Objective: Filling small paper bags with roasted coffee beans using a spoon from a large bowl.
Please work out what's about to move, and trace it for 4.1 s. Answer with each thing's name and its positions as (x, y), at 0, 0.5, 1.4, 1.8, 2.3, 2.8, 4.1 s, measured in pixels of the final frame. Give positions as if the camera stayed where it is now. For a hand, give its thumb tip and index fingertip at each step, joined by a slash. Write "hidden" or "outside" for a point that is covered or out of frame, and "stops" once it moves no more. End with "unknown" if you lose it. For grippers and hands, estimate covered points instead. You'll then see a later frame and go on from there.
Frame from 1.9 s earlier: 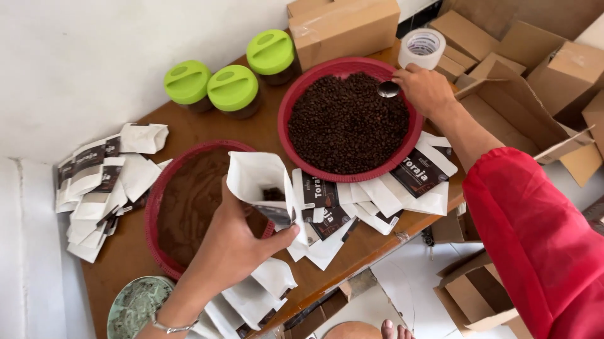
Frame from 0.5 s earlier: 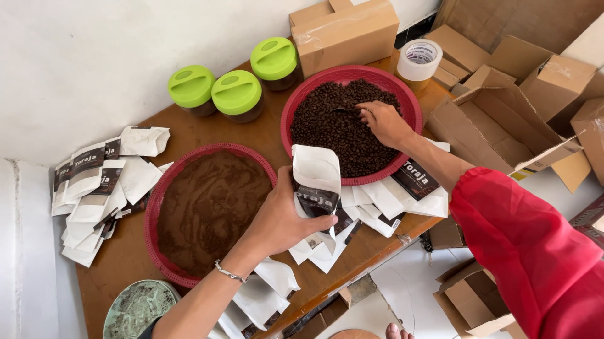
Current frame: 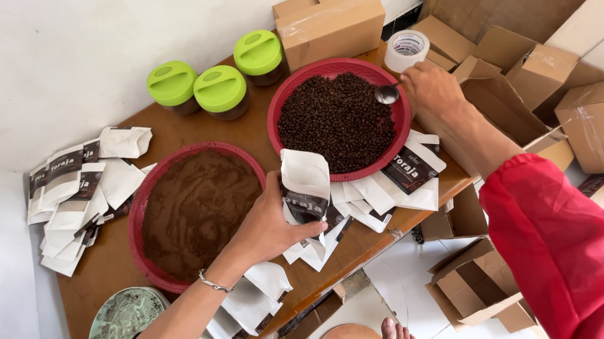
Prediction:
white and black Toraja paper bag: (305, 191) (308, 193) (311, 199) (309, 199) (314, 199) (317, 200) (302, 131)
metal spoon: (394, 91) (396, 114) (354, 126) (338, 95) (395, 101) (392, 127) (362, 90)
left hand: (323, 226)/(295, 183) (325, 234)/(293, 186) (326, 240)/(296, 190) (324, 240)/(293, 192) (325, 241)/(299, 192) (329, 243)/(299, 192) (304, 164)/(275, 119)
right hand: (402, 74)/(406, 79) (395, 88)/(407, 97) (372, 110)/(363, 119) (352, 89)/(347, 87) (393, 86)/(401, 82) (411, 96)/(418, 108) (378, 73)/(379, 77)

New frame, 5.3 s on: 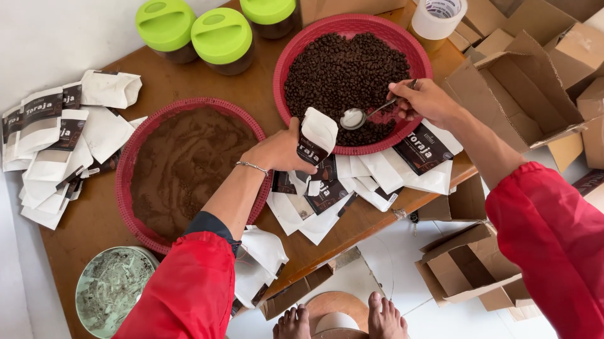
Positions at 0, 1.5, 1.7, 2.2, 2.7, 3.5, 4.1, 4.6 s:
metal spoon: (374, 110) (403, 59) (404, 64) (363, 96) (372, 98) (377, 66) (351, 99) (357, 107)
right hand: (390, 86)/(394, 98) (436, 46)/(426, 67) (439, 52)/(428, 77) (396, 76)/(387, 87) (403, 75)/(395, 86) (396, 65)/(394, 84) (386, 85)/(376, 92) (391, 90)/(382, 99)

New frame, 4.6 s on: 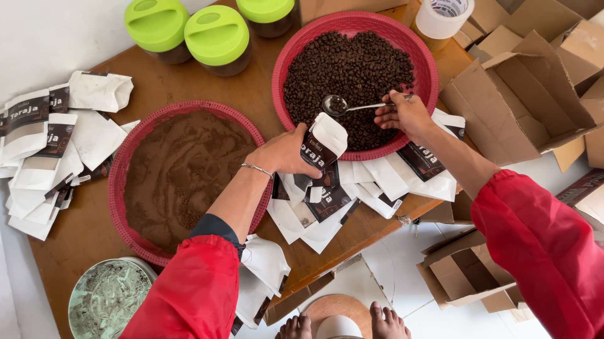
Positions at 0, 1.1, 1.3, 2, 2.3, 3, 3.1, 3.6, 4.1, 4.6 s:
white and black Toraja paper bag: (322, 145) (320, 144) (319, 143) (319, 142) (320, 143) (321, 144) (321, 141) (316, 113) (321, 114) (315, 108)
metal spoon: (357, 107) (419, 41) (417, 50) (403, 53) (403, 58) (396, 59) (395, 61) (367, 60) (361, 67) (351, 67)
left hand: (322, 181)/(305, 139) (318, 177)/(306, 136) (317, 176)/(304, 137) (317, 177)/(304, 136) (322, 180)/(303, 136) (322, 180)/(305, 136) (323, 176)/(305, 131) (325, 143)/(294, 112) (332, 141)/(300, 110) (329, 135)/(291, 103)
right hand: (392, 90)/(383, 100) (443, 45)/(432, 44) (442, 48)/(428, 55) (442, 45)/(419, 53) (441, 54)/(420, 55) (435, 56)/(414, 57) (435, 55)/(414, 57) (415, 51)/(390, 54) (408, 58)/(384, 61) (392, 72)/(370, 62)

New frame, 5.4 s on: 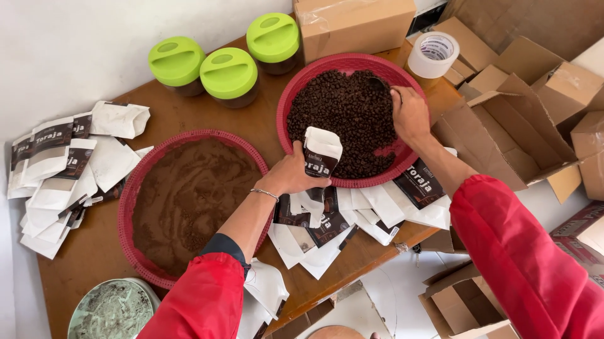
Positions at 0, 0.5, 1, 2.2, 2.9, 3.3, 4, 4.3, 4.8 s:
metal spoon: (387, 87) (363, 117) (378, 81) (375, 74) (339, 70) (344, 87) (362, 99) (366, 108) (368, 107)
left hand: (332, 184)/(304, 153) (331, 186)/(305, 157) (333, 189)/(306, 160) (332, 191)/(306, 161) (329, 191)/(305, 162) (331, 192)/(306, 162) (330, 195)/(306, 162) stops
right hand: (392, 88)/(392, 87) (384, 136)/(375, 125) (389, 84)/(386, 79) (389, 78)/(385, 72) (354, 75)/(348, 67) (370, 79)/(361, 82) (396, 92)/(390, 94) (391, 104)/(388, 103) (396, 105)/(391, 102)

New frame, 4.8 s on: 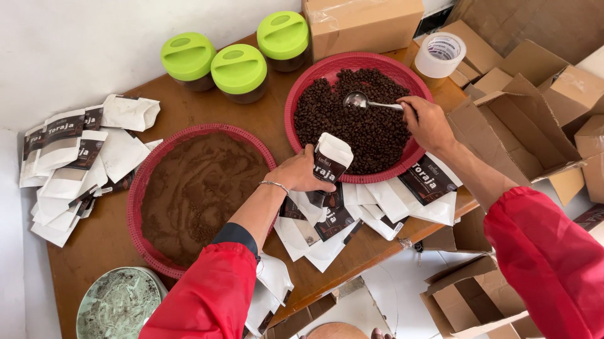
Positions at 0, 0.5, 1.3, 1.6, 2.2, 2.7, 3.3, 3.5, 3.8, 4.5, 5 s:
white and black Toraja paper bag: (329, 162) (330, 163) (332, 167) (332, 166) (330, 163) (327, 142) (324, 138) (323, 143) (334, 169) (329, 169) (329, 169)
metal spoon: (375, 105) (380, 105) (381, 108) (382, 109) (383, 106) (371, 103) (360, 107) (382, 73) (380, 78) (339, 76) (358, 86)
left hand: (336, 193)/(313, 158) (336, 194)/(313, 158) (336, 200)/(314, 160) (335, 200)/(315, 159) (330, 193)/(313, 156) (335, 168)/(308, 139) (342, 161)/(304, 137) (336, 172)/(306, 142) (340, 200)/(318, 161) (335, 195)/(315, 162) (335, 197)/(314, 161)
right hand: (403, 103)/(398, 100) (411, 105)/(404, 104) (409, 111)/(405, 108) (408, 112)/(405, 108) (412, 109)/(407, 106) (414, 107)/(404, 104) (402, 122)/(395, 107) (420, 98)/(413, 84) (403, 93)/(403, 81) (363, 83)/(361, 76) (384, 82)/(378, 83)

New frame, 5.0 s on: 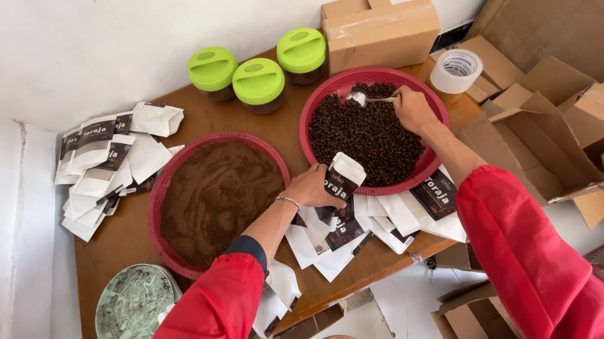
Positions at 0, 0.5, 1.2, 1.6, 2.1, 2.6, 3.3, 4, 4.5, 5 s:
white and black Toraja paper bag: (342, 180) (339, 171) (340, 166) (342, 164) (339, 160) (340, 157) (342, 154) (339, 164) stops
metal spoon: (374, 100) (394, 108) (404, 118) (400, 118) (393, 116) (381, 120) (376, 121) (405, 160) (395, 154) (406, 155)
left hand: (347, 208)/(328, 172) (344, 200)/(324, 163) (344, 195)/(322, 159) (346, 192)/(323, 159) (342, 188)/(318, 157) (347, 184)/(321, 156) (350, 181)/(322, 151) (352, 190)/(328, 158) (347, 188)/(325, 164) (352, 189)/(327, 165)
right hand: (400, 96)/(394, 97) (431, 109)/(421, 107) (445, 119)/(435, 117) (441, 120)/(430, 117) (440, 122)/(427, 118) (431, 122)/(416, 120) (423, 133)/(410, 124) (440, 147)/(437, 152) (424, 139)/(421, 142) (437, 140)/(435, 144)

